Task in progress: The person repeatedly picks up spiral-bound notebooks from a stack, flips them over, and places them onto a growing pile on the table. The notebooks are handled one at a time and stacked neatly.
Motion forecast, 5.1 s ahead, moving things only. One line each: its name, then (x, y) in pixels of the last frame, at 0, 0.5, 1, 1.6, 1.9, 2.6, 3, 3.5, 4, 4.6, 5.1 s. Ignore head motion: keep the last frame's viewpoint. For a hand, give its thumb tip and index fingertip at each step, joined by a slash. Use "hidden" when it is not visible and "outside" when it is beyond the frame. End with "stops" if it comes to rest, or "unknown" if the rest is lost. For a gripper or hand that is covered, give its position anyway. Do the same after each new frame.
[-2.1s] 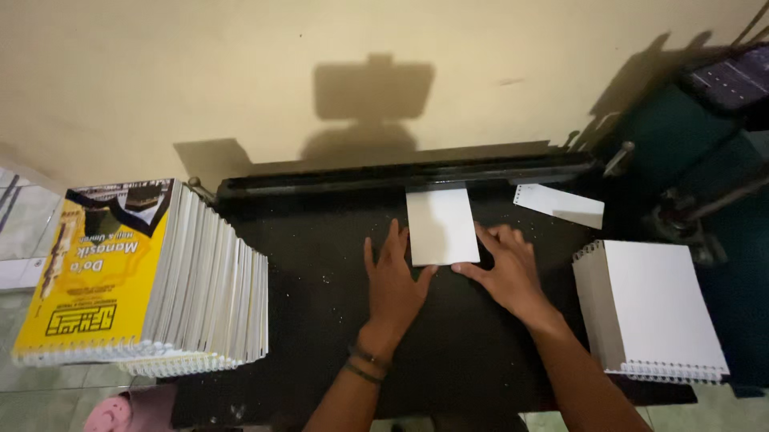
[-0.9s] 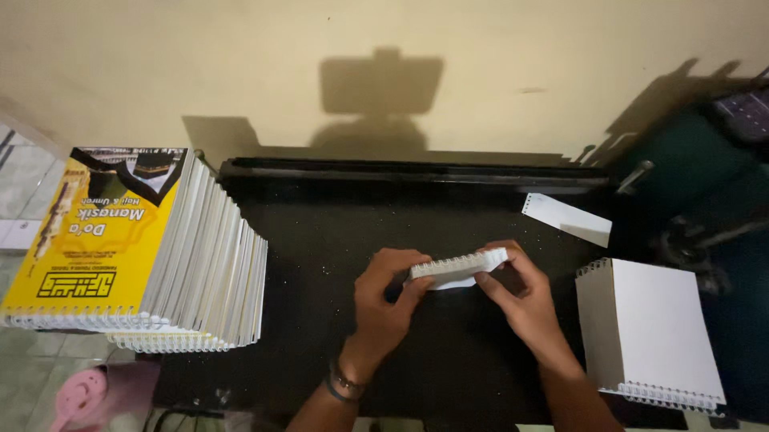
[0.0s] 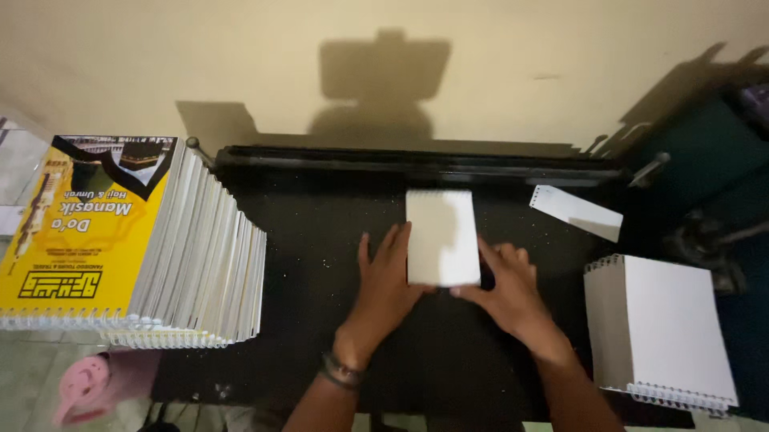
spiral notebook with yellow cover: (442, 238) (445, 219) (444, 235) (466, 285) (468, 281) (459, 235) (460, 255) (461, 264) (462, 258) (462, 248) (461, 239)
left hand: (437, 287)/(411, 223) (430, 259)/(409, 220) (425, 253)/(395, 224) (437, 278)/(432, 262) (435, 283)/(431, 265) (405, 251)/(408, 255) (410, 274)/(406, 269) (410, 323)/(401, 304) (423, 304)/(405, 287) (430, 248)/(415, 229) (450, 266)/(433, 259)
right hand: (455, 289)/(477, 239) (460, 263)/(481, 229) (475, 252)/(482, 249) (492, 283)/(507, 255) (490, 283)/(506, 258) (265, 132)/(256, 132) (172, 161)/(188, 137) (194, 158)/(199, 138) (195, 151)/(188, 144) (210, 157)/(182, 112) (338, 152)/(326, 138)

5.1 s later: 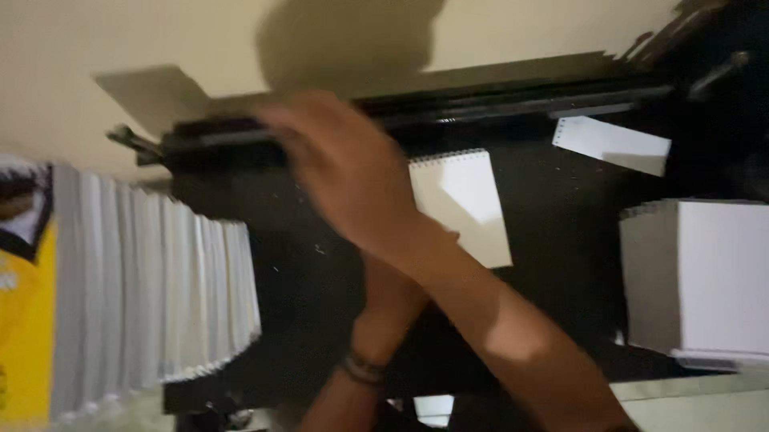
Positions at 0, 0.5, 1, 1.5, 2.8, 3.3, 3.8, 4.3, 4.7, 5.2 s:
spiral notebook with yellow cover: (464, 206) (455, 186) (453, 175) (450, 201) (488, 263) (462, 247) (431, 325) (420, 320) (407, 349) (432, 346)
left hand: (453, 241)/(432, 234) (451, 248)/(411, 186) (448, 231)/(412, 183) (423, 221)/(390, 200) (461, 293)/(454, 273) (435, 323)/(449, 278) (435, 376)/(421, 340) (402, 379)/(390, 347) (375, 404)/(352, 360) (396, 390)/(371, 385)
right hand: (283, 133)/(261, 117) (473, 246)/(493, 192) (472, 227)/(492, 178) (488, 219)/(498, 201) (510, 259)/(524, 235) (493, 283)/(480, 246) (458, 311)/(460, 269) (475, 301)/(466, 249) (477, 332)/(469, 295) (476, 331)/(468, 301)

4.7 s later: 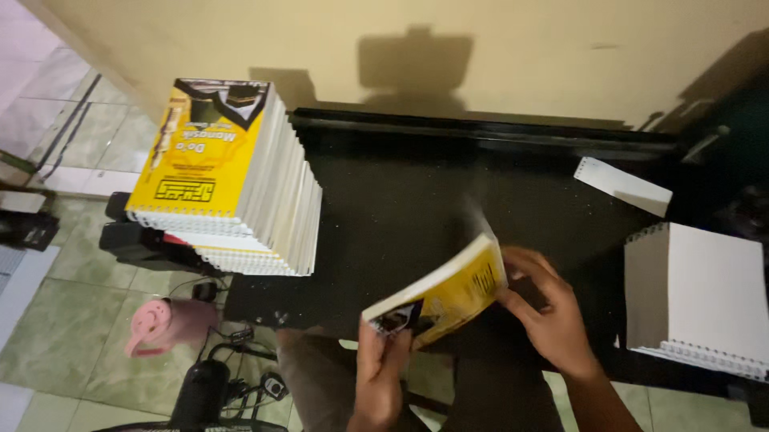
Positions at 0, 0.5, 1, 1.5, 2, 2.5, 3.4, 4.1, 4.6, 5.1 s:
spiral notebook with yellow cover: (439, 294) (454, 307) (454, 312) (307, 218) (189, 129) (177, 153) (191, 134) (237, 148) hidden hidden
spiral notebook with yellow cover: (717, 295) (717, 295) (717, 295) (717, 295) (717, 295) (717, 295) (717, 295) (717, 295) (717, 295) (701, 305)
left hand: (405, 333)/(390, 301) (424, 323)/(407, 311) (416, 328)/(426, 306) (127, 313)/(122, 292) (152, 220)/(119, 196) (163, 216)/(123, 196) (171, 202)/(131, 179) (197, 210)/(167, 187) (395, 302)/(398, 281) (435, 314)/(439, 289)
right hand: (498, 290)/(496, 257) (494, 311)/(490, 287) (503, 309)/(510, 228) (395, 153)/(378, 92) (196, 84)/(203, 57) (207, 98)/(208, 71) (250, 112)/(249, 75) (302, 123)/(306, 82) (498, 293)/(490, 273) (701, 379)/(710, 368)

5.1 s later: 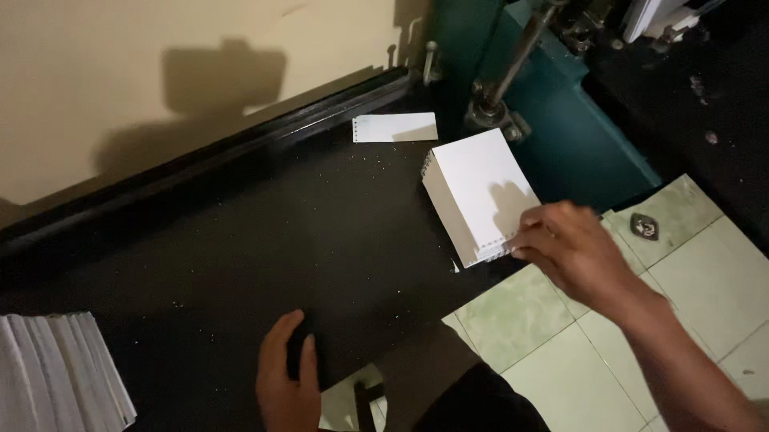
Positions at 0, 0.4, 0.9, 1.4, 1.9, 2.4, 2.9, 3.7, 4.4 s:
spiral notebook with yellow cover: (489, 192) (466, 238) (268, 397) (267, 395) (264, 410) (271, 397) (307, 283) (283, 226) (269, 200)
left hand: (306, 339)/(297, 313) (316, 363)/(297, 336) (298, 387)/(277, 352) (266, 405)/(264, 378) (300, 417)/(299, 367) (304, 386)/(289, 343) (296, 332)/(251, 308) (297, 271)/(252, 237) (282, 239)/(236, 213)
right hand: (513, 252)/(513, 241) (511, 253)/(505, 243) (322, 346)/(305, 345) (347, 352)/(316, 336) (342, 355)/(317, 342) (327, 358)/(293, 341) (321, 218)/(318, 194) (331, 259)/(330, 210) (317, 230)/(318, 184)

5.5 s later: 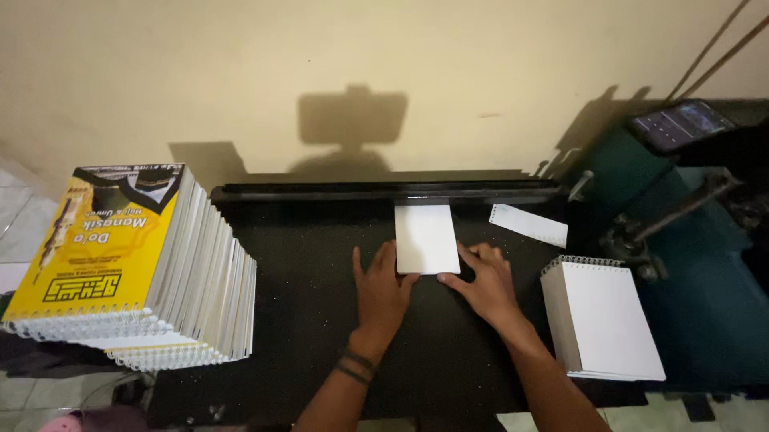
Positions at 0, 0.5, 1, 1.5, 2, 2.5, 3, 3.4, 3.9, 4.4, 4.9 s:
spiral notebook with yellow cover: (427, 238) (426, 238) (429, 237) (425, 270) (450, 288) (450, 283) (443, 266) (435, 261) (421, 246) (425, 265) (420, 264)
left hand: (417, 273)/(395, 242) (417, 272)/(394, 239) (415, 274)/(396, 241) (395, 259)/(374, 251) (425, 286)/(425, 274) (419, 283)/(428, 273) (453, 335)/(434, 253) (431, 292)/(422, 257) (397, 279)/(384, 244) (402, 265)/(393, 248) (405, 269)/(398, 255)
right hand: (440, 276)/(455, 245) (443, 277)/(455, 243) (443, 275)/(457, 241) (452, 257)/(457, 253) (485, 278)/(472, 266) (478, 279)/(473, 269) (457, 268)/(448, 261) (434, 302)/(462, 235) (541, 244)/(533, 234) (457, 276)/(462, 252) (455, 281)/(457, 263)

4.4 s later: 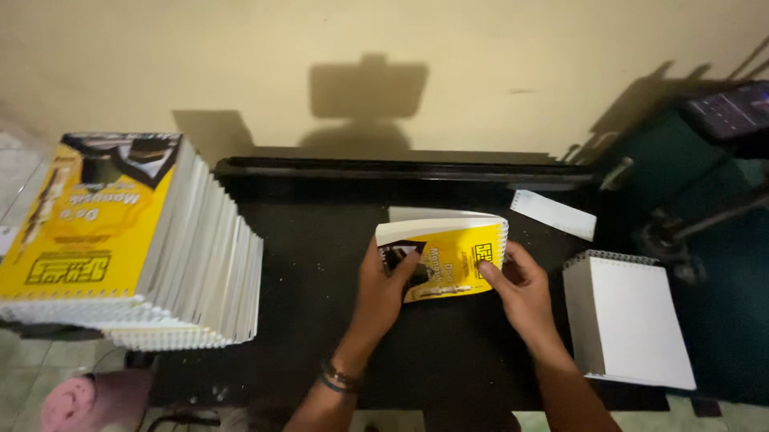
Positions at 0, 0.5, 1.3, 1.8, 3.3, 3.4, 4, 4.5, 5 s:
spiral notebook with yellow cover: (442, 256) (437, 254) (444, 255) (446, 261) (107, 195) (86, 202) (82, 209) (71, 206) (81, 206)
left hand: (418, 256)/(410, 236) (421, 260)/(414, 243) (419, 265)/(408, 243) (400, 286)/(400, 265) (21, 299)/outside (26, 296)/outside (18, 303)/outside (2, 296)/outside (13, 297)/outside
right hand: (477, 268)/(482, 243) (473, 273)/(476, 254) (482, 265)/(483, 254) (486, 262)/(489, 242) (103, 144)/(95, 113) (101, 150)/(98, 119) (107, 146)/(94, 120) (122, 132)/(103, 108) (137, 142)/(107, 104)

